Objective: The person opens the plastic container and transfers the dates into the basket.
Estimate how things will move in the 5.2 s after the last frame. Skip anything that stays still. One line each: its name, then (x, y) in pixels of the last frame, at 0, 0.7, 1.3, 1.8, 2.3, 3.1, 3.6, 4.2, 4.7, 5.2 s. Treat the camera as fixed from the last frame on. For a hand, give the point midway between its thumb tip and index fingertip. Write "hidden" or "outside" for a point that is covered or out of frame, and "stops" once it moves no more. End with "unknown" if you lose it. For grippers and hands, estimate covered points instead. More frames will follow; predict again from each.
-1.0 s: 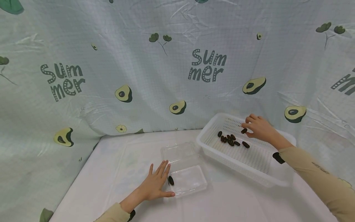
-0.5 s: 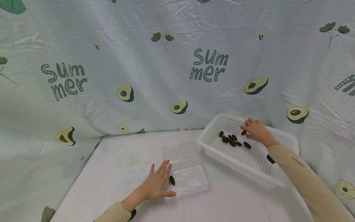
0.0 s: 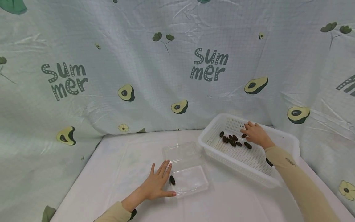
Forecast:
large dark date: (172, 180) (172, 180) (172, 180) (172, 180) (172, 180) (172, 180) (172, 180) (176, 182) (180, 184) (181, 184)
right hand: (242, 135) (242, 134) (234, 135) (226, 136) (210, 150) (182, 174) (177, 179) (177, 180) (179, 184) (180, 183)

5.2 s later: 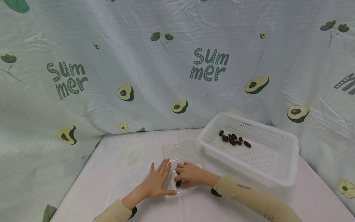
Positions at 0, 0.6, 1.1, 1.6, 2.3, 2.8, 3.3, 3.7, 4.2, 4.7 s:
large dark date: (179, 183) (186, 179) (200, 173) (216, 161) (243, 140) (249, 135) (245, 143) (245, 144) (237, 146) (237, 146)
right hand: (176, 184) (183, 180) (198, 173) (214, 162) (240, 141) (246, 137) (243, 142) stops

